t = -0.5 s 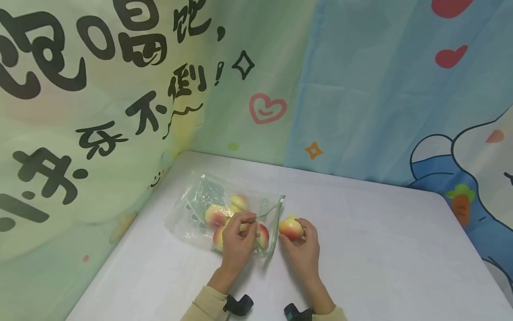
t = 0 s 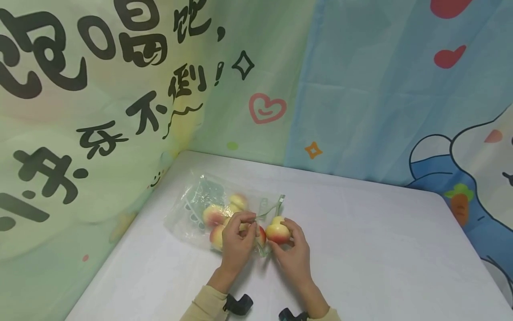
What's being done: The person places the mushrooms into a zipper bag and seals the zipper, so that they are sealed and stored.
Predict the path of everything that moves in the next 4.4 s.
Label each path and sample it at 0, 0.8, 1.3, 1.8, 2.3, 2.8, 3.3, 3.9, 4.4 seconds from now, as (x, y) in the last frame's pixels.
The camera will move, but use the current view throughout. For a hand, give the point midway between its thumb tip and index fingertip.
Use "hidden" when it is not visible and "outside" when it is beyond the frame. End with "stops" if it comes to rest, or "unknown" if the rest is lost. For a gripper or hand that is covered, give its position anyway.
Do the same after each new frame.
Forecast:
clear zipper bag with green seal: (225, 217) (225, 216) (226, 217) (225, 219) (226, 221) (227, 223) (226, 227) (227, 228) (225, 220)
yellow and red peach-like toy: (278, 233) (261, 234) (251, 232) stops
left hand: (262, 219) (265, 221) (266, 222) (267, 223) (273, 226) (283, 243) (276, 202) (284, 196) (277, 183)
right hand: (281, 231) (270, 233) (268, 232) (289, 221) (289, 201) (287, 197) (285, 199) (285, 203) (280, 228)

